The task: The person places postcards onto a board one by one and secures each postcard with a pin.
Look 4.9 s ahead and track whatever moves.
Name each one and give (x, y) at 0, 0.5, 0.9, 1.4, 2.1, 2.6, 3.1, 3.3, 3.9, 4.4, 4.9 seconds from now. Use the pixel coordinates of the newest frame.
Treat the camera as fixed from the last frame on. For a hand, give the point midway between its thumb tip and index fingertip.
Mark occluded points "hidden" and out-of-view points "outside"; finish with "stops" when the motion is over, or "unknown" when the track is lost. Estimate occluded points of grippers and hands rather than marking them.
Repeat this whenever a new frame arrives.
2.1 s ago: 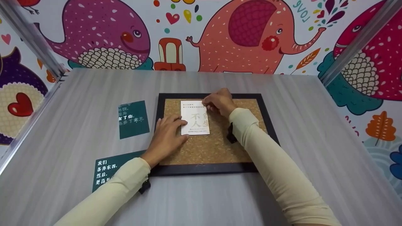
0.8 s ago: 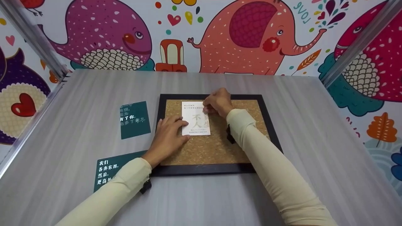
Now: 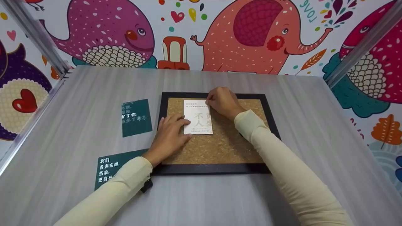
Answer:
left hand: (191, 132) (191, 132) (191, 132) (172, 125) (131, 127) (130, 135) (131, 135) (130, 136) (128, 135) stops

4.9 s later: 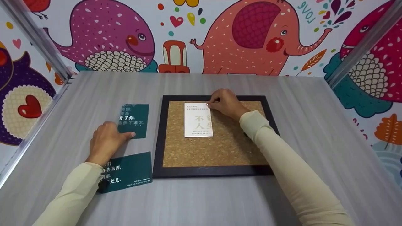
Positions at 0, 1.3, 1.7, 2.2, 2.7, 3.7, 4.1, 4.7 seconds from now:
green postcard with faded lettering (有了你): (133, 121) (137, 128) (136, 128) (137, 131) (137, 127) (158, 130) (170, 132) (184, 136)
left hand: (128, 139) (119, 134) (117, 133) (119, 138) (122, 137) (143, 140) (155, 142) (170, 144)

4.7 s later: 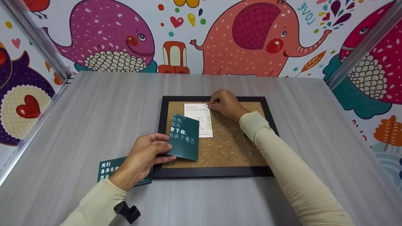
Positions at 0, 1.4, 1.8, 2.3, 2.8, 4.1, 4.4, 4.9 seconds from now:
green postcard with faded lettering (有了你): (183, 137) (215, 137) (218, 136) (224, 132) (227, 131) (230, 131) stops
left hand: (170, 145) (203, 147) (207, 146) (214, 143) (216, 142) (219, 141) (220, 144) (220, 141)

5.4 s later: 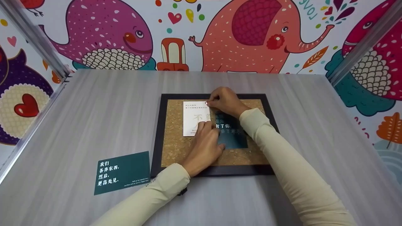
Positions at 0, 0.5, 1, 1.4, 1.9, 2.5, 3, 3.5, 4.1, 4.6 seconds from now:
right hand: (207, 107) (208, 107) (208, 107) (208, 107) (217, 102) (238, 123) (258, 143) (275, 165) (281, 183) (283, 187)

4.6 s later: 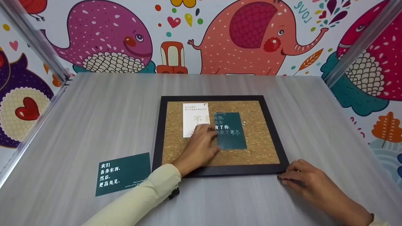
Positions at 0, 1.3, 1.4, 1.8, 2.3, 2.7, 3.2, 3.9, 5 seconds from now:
silver thumbtack: (280, 178) hidden hidden hidden (281, 171) (281, 164) (274, 152) (262, 133) (248, 120)
right hand: (282, 186) (284, 183) (285, 183) (283, 184) (282, 176) (282, 169) (275, 154) (262, 136) (249, 123)

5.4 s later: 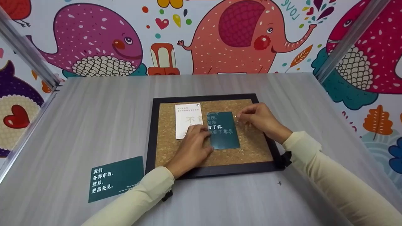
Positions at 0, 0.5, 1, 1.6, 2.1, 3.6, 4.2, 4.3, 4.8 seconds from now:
silver thumbtack: (237, 117) (233, 113) (230, 112) (229, 113) (230, 113) hidden hidden hidden hidden

